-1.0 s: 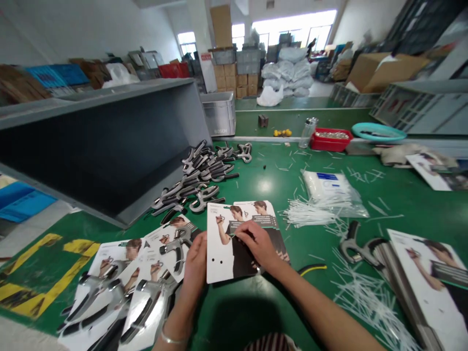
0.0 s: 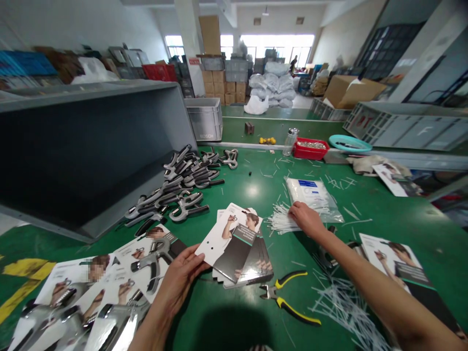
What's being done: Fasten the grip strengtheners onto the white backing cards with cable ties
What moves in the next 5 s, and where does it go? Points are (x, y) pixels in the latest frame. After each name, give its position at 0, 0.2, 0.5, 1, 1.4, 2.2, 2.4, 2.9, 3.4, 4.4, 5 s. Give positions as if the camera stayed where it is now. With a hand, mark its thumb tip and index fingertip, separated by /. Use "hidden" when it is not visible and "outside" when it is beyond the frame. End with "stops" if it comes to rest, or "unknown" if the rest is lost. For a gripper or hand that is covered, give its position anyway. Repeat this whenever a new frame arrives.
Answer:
printed white backing card: (230, 242) (229, 240) (229, 242) (220, 250) (229, 261) (232, 265) (238, 266) (245, 276) (241, 278) (237, 287) (235, 253)
white cable tie: hidden hidden (293, 201) (289, 203) (251, 223) (229, 233) (238, 228) (233, 236) (222, 248) (222, 261) (218, 268)
left hand: (206, 255)/(203, 246) (206, 252)/(204, 244) (205, 253)/(203, 244) (196, 245)/(197, 238) (198, 241)/(202, 239) (207, 237)/(215, 232) (213, 241)/(217, 238) (209, 272)/(218, 271) (213, 262)/(221, 264) (202, 257)/(211, 248) (210, 268)/(208, 263)
right hand: (292, 211)/(291, 214) (292, 211)/(292, 213) (294, 201)/(294, 205) (293, 200)/(290, 204) (244, 223)/(245, 222) (225, 238)/(222, 239) (230, 233)/(230, 233) (229, 241)/(233, 241) (223, 248)/(223, 248) (217, 265)/(216, 264) (220, 214)/(215, 215)

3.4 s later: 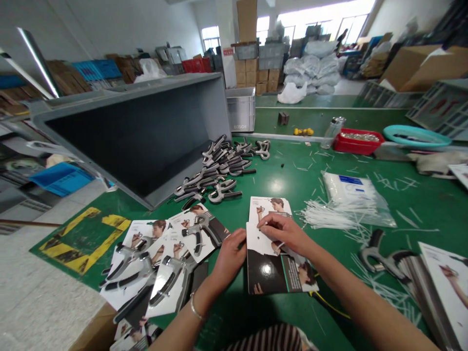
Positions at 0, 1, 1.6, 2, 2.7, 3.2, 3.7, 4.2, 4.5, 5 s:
printed white backing card: (278, 258) (274, 265) (270, 237) (269, 236) (274, 236) stops
grey and black grip strengthener: (223, 191) (223, 191) (223, 191) (221, 190) (271, 226) (272, 228) stops
white cable tie: (261, 229) (260, 240) (253, 247) (261, 247) hidden hidden hidden hidden hidden hidden
left hand: (251, 240)/(258, 243) (243, 233)/(248, 228) (247, 245)/(243, 241) (251, 246)/(250, 237) (255, 222)/(259, 216) (268, 216)/(273, 212) (275, 219)/(276, 219) (275, 221)/(276, 222) (275, 221)/(276, 222) (277, 223)/(275, 227)
right hand: (262, 228)/(260, 229) (256, 242)/(255, 241) (257, 200)/(252, 200) (231, 193)/(229, 193) (285, 230)/(285, 240) (277, 232)/(276, 235) (279, 229)/(279, 233) (278, 230)/(277, 233) (278, 230)/(277, 233) (280, 225)/(276, 220)

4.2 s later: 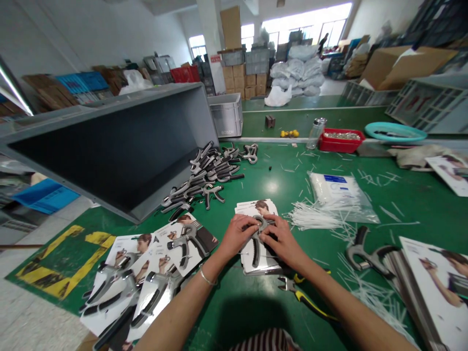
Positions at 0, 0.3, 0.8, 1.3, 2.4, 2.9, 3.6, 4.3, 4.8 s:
left hand: (259, 226)/(261, 227) (259, 227)/(260, 227) (260, 229)/(259, 233) (260, 260)/(247, 245) (248, 252)/(252, 251) (248, 250)/(250, 250) (248, 248)/(251, 249) (250, 250)/(250, 255) (251, 260)/(249, 248)
right hand: (262, 235)/(262, 239) (262, 235)/(262, 238) (265, 230)/(260, 225) (268, 242)/(264, 243) (258, 250)/(252, 252) (258, 251)/(258, 254) (257, 250)/(257, 253) (253, 251)/(253, 251) (254, 249)/(253, 251)

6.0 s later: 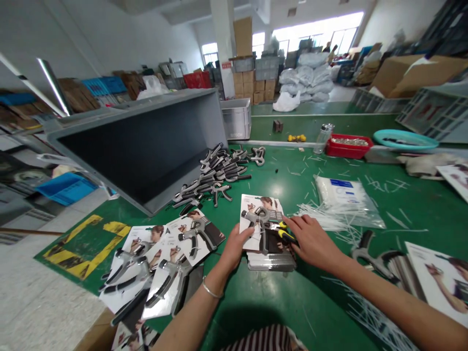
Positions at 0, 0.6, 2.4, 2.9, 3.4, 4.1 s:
printed white backing card: (261, 224) (256, 229) (254, 251) (205, 256) (160, 249) (164, 241)
grey and black grip strengthener: (262, 220) (256, 224) (256, 249) (206, 255) (154, 247) (157, 242)
yellow and black cutting pliers: (284, 231) (277, 231) hidden (312, 259) (321, 263) (323, 267)
carded grip strengthener: (168, 283) (168, 283) (168, 283) (168, 283) (114, 259) (130, 245)
carded grip strengthener: (133, 257) (133, 257) (133, 257) (133, 257) (81, 253) hidden
left hand: (252, 228)/(253, 223) (251, 225)/(254, 224) (253, 246)/(252, 245) (202, 276)/(209, 257) (141, 259)/(149, 252) (254, 227)/(261, 226)
right hand: (291, 240)/(282, 220) (288, 237)/(281, 230) unknown

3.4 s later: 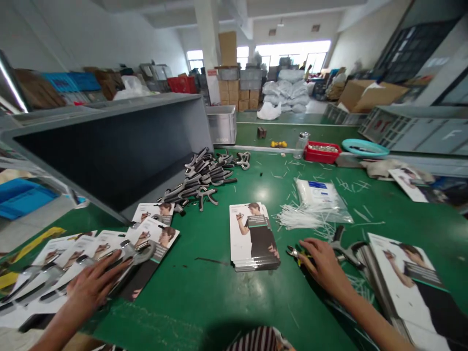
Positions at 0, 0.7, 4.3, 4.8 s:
printed white backing card: (253, 234) (252, 234) (228, 238) (229, 237)
white cable tie: hidden (291, 199) (228, 232) (229, 232)
carded grip strengthener: (84, 273) (99, 258) stops
carded grip strengthener: (40, 268) hidden (55, 260) (55, 260)
left hand: (117, 271)/(127, 262) (240, 228)/(247, 226) (221, 245)/(221, 246) unknown
right hand: (300, 254)/(299, 242) (294, 198)/(292, 202) (235, 235)/(228, 234) (236, 235)/(229, 235)

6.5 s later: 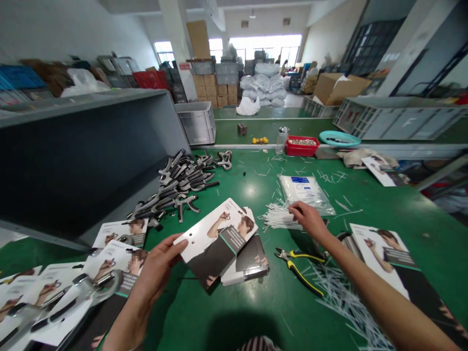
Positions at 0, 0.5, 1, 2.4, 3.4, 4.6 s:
printed white backing card: (216, 243) (234, 259) (234, 255) (235, 270) (229, 248) (230, 256)
grey and black grip strengthener: (185, 205) (185, 205) (185, 205) (185, 205) (185, 205) (260, 231)
white cable tie: (288, 210) (237, 228) (233, 232) (215, 241) (223, 262) (227, 279)
left hand: (191, 243)/(192, 235) (215, 237)/(220, 235) (214, 236)/(219, 232) (215, 255)/(220, 252) (208, 264)/(209, 268) (204, 238)/(198, 233)
right hand: (289, 210)/(289, 213) (240, 228)/(239, 225) (236, 234)/(232, 230) (220, 240)/(218, 241) (243, 239)/(238, 237) (257, 229)/(254, 232)

